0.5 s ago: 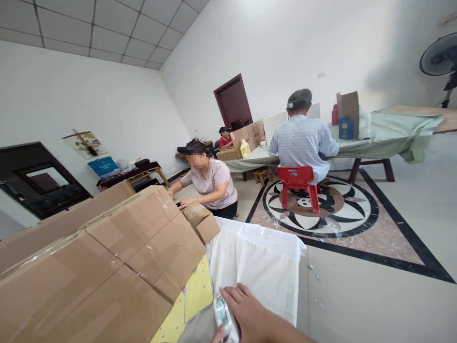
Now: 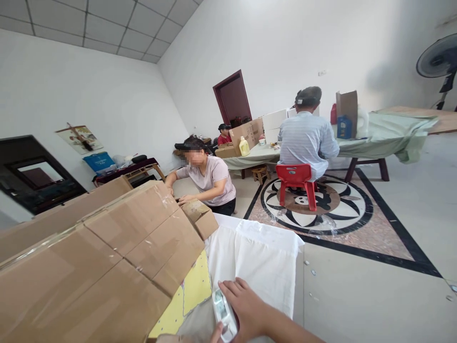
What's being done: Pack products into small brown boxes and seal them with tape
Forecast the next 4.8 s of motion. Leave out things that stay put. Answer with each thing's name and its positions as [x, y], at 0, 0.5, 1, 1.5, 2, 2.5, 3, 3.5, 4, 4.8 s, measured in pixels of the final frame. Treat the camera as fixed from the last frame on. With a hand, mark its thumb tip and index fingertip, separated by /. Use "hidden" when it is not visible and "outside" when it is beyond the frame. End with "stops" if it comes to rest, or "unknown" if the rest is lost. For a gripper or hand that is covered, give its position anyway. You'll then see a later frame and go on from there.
right hand: outside/[217, 285] [232, 342]/[217, 284] outside/[217, 284] outside/[216, 284] outside/[216, 283] outside/[216, 283] outside/[215, 285] outside/[216, 285] outside/[230, 307] outside

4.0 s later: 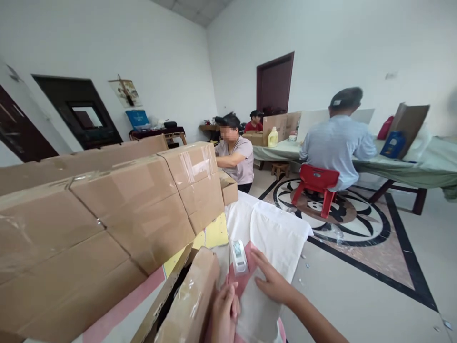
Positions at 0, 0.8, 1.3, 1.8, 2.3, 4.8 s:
small brown cardboard box with taped flaps: [184, 300] [184, 300] [180, 302] [177, 303] [174, 304] [194, 293]
right hand: [253, 278]/[247, 251] [249, 288]/[246, 293] [253, 281]/[251, 290] [246, 279]/[247, 289] [195, 285]/[199, 286] [194, 279]/[195, 270]

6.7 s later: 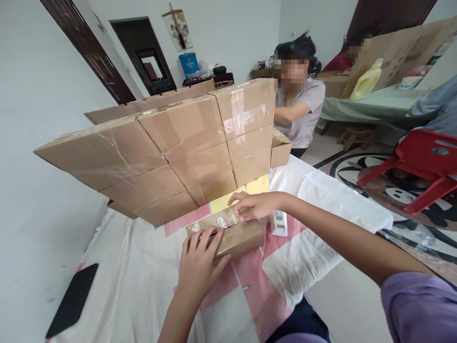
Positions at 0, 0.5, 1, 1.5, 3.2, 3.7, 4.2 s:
small brown cardboard box with taped flaps: [228, 235] [229, 234] [233, 227] [233, 226] [302, 173] stops
small open brown cardboard box: [121, 209] [121, 209] [121, 209] [121, 209] [121, 209] [121, 209] [120, 192]
right hand: [241, 222]/[243, 223] [243, 226]/[244, 223] [245, 228]/[241, 223] [246, 229]/[233, 209] [305, 207]/[313, 212] [181, 230]/[177, 231] [120, 207]/[137, 192]

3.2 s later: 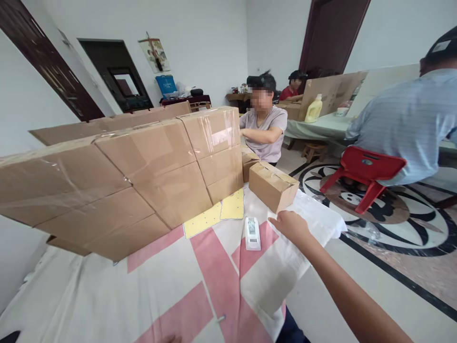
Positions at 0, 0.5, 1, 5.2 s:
small open brown cardboard box: [68, 246] [68, 246] [67, 223] hidden
right hand: [273, 218]/[280, 221] [145, 260]/[140, 262] [65, 242]/[92, 220] [168, 276]/[135, 247]

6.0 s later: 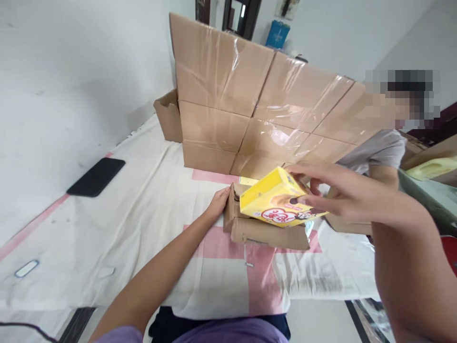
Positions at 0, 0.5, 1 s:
small open brown cardboard box: [266, 227] [266, 214] hidden
yellow product box: [280, 200] [260, 172] [273, 193]
right hand: [303, 198]/[285, 175] [291, 177]/[281, 153] [300, 205]/[292, 174]

